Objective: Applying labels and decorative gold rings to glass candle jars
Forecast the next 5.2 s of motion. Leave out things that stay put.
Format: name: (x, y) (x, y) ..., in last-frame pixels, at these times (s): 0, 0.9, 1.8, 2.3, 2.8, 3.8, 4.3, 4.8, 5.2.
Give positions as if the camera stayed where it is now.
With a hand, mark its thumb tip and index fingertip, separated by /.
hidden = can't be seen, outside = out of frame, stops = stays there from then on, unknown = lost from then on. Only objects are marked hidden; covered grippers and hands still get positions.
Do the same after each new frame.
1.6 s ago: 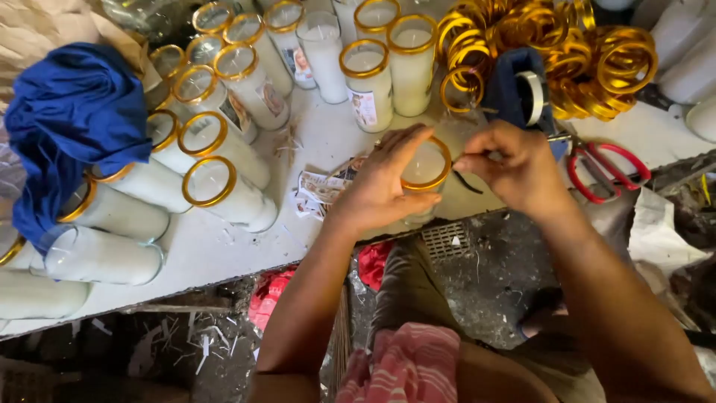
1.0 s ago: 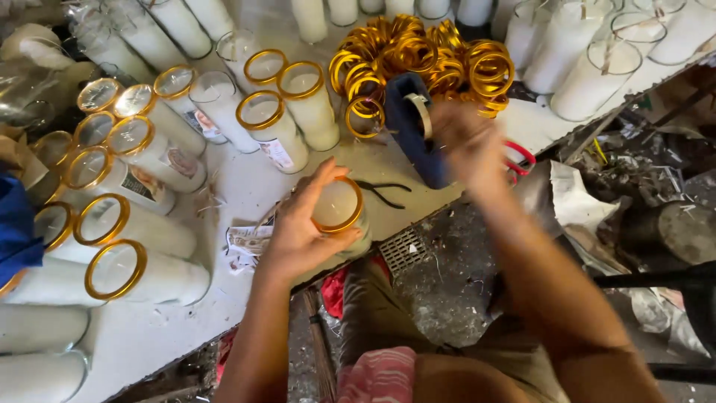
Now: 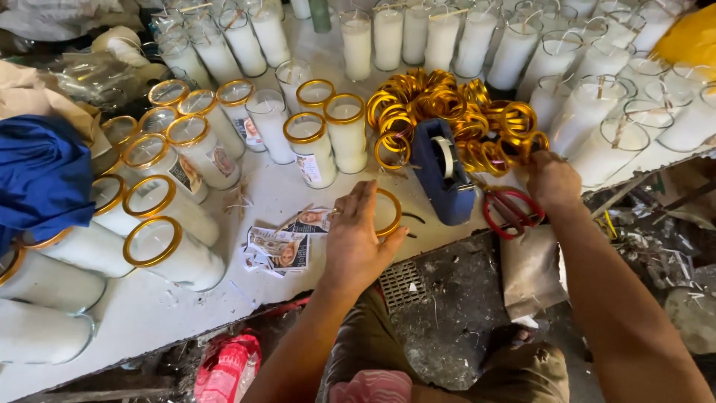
gold-rimmed glass candle jar: (383, 218) (380, 226) (391, 226) (342, 246) (335, 252) (346, 250) (339, 263) (365, 221) (378, 202)
gold ring: (536, 148) (547, 171) (555, 164) (519, 183) (382, 241) (412, 205) (363, 247) (492, 188) (531, 173)
left hand: (404, 232)/(375, 182) (378, 242)/(385, 176) (377, 236)/(412, 182) (335, 273)/(321, 219) (337, 281)/(288, 245) (336, 294)/(297, 245) (342, 292)/(298, 245) (381, 241)/(334, 179) (394, 229)/(346, 180)
right hand: (528, 172)/(529, 163) (524, 185)/(532, 181) (547, 182)/(544, 168) (512, 216)/(510, 206) (398, 271)/(386, 267) (408, 236)/(386, 230) (376, 268)/(359, 264) (506, 219)/(520, 225) (528, 178)/(529, 165)

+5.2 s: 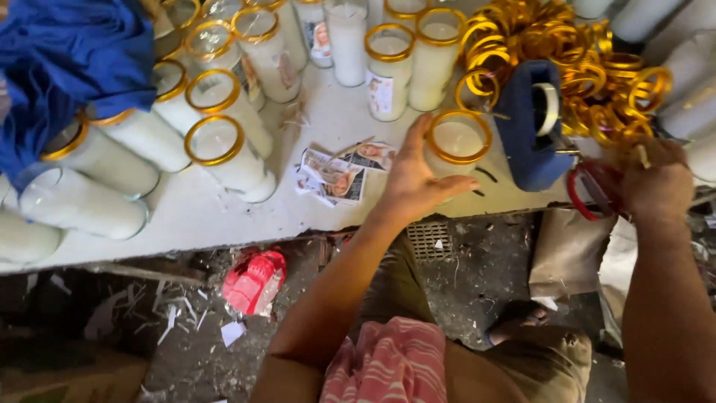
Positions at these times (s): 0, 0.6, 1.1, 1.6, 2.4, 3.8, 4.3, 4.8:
gold-rimmed glass candle jar: (455, 148) (457, 146) (459, 144) (460, 150) (455, 158) (455, 158) (459, 158) (452, 268)
printed portrait label: (373, 154) (373, 154) (373, 154) (373, 154) (359, 156) (425, 242) (475, 241) (551, 255)
left hand: (477, 182)/(429, 114) (486, 165)/(446, 114) (480, 166)/(446, 110) (472, 186)/(435, 125) (330, 189)/(327, 173) (424, 239)/(426, 207) (475, 202)/(428, 146) (432, 300)/(435, 241)
right hand: (630, 156)/(638, 140) (474, 149)/(484, 121) (461, 162)/(485, 116) (502, 174)/(520, 137) (374, 195)/(367, 174) (432, 241)/(429, 224) (495, 237)/(498, 231) (567, 264)/(574, 266)

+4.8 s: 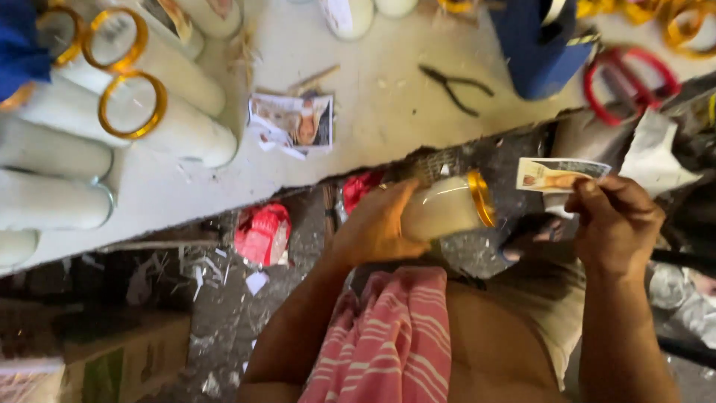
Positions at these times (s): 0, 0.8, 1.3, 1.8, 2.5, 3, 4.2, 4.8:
gold-rimmed glass candle jar: (445, 207) (402, 192) (406, 187) (413, 191) (417, 188) stops
printed portrait label: (562, 176) (402, 205) (401, 196) (415, 194) (419, 192) (412, 190) (422, 202) (415, 194)
left hand: (425, 246)/(423, 180) (402, 206)/(395, 179) (409, 213)/(407, 186) (404, 204)/(410, 183) (408, 206)/(407, 183) (407, 202)/(408, 182) (416, 220)/(422, 196) (412, 215)/(416, 189)
right hand: (582, 182)/(590, 183) (419, 196)/(426, 191) (417, 196)/(415, 179) (606, 14)/(605, 4) (579, 62)/(594, 35) (579, 76)/(562, 74) (433, 183)/(443, 188) (431, 205)/(445, 205)

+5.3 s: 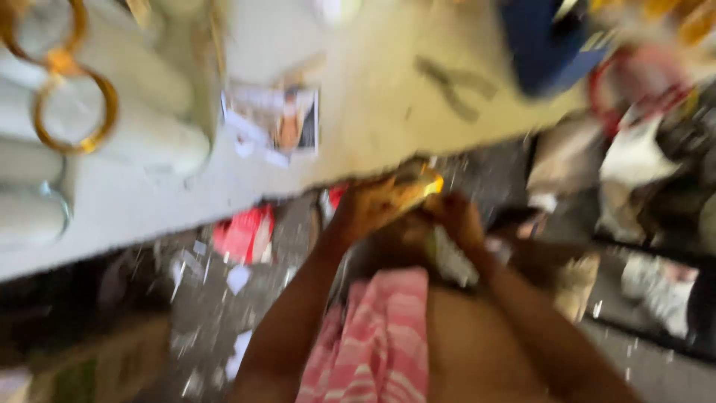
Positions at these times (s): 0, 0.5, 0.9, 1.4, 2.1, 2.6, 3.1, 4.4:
printed portrait label: (403, 198) (409, 209) (405, 209) (414, 200) (412, 199) (412, 203) (399, 217) (414, 212)
left hand: (398, 207)/(401, 194) (413, 216)/(411, 187) (410, 216)/(403, 191) (402, 216)/(404, 192) (407, 212)/(403, 188) (414, 214)/(408, 182) (417, 211)/(414, 198) (387, 183)/(388, 185)
right hand: (427, 210)/(441, 206) (424, 217)/(410, 184) (443, 211)/(424, 178) (602, 10)/outside (588, 69)/(601, 68) (578, 118)/(588, 79) (418, 201)/(419, 180) (409, 231)/(415, 210)

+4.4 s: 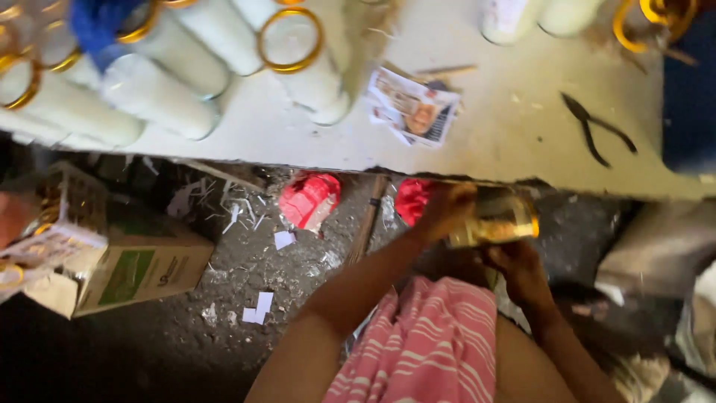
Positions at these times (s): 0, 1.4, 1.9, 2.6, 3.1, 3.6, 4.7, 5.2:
gold-rimmed glass candle jar: (492, 219) outside stops
gold-rimmed glass candle jar: (568, 15) (568, 15) (568, 15) outside (515, 122) (569, 92) (560, 93) (560, 93)
printed portrait label: (492, 231) outside (464, 7) stops
left hand: (475, 195)/(474, 198) outside outside (592, 0)/outside (509, 146)/(507, 113) (573, 128)/(587, 85) (438, 136)/(429, 126) (401, 106)/(401, 110)
right hand: (484, 244)/(493, 229) (545, 133)/(556, 118) (547, 130)/(556, 116) (573, 130)/(577, 116) (537, 117)/(528, 100) (597, 105)/(593, 95) (586, 114)/(591, 96) (585, 114)/(589, 96)

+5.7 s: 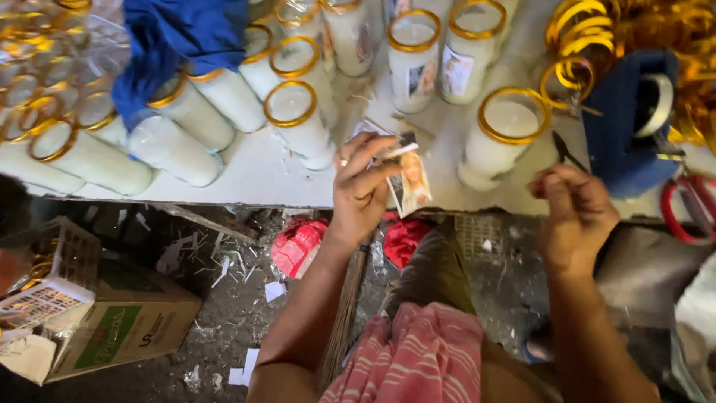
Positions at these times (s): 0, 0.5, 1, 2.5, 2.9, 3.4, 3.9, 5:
printed portrait label: (408, 179) (492, 222) (487, 205) (520, 204) (519, 205) (532, 219) (543, 243) (506, 201)
red-handled scissors: (690, 205) (690, 205) (690, 205) (558, 281) (556, 278) (565, 278) (622, 271) (543, 279)
left hand: (386, 169)/(404, 164) (477, 198)/(492, 180) (513, 213)/(510, 206) (549, 211)/(547, 199) (544, 212)/(542, 198) (563, 227)/(560, 217) (563, 265)/(568, 258) (530, 208)/(513, 216)
right hand: (551, 176)/(552, 169) (521, 211)/(532, 189) (639, 215)/(645, 192) (550, 285)/(539, 284) (549, 284)/(541, 291) (555, 276)/(544, 287) (573, 262)/(610, 233) (525, 284)/(524, 266)

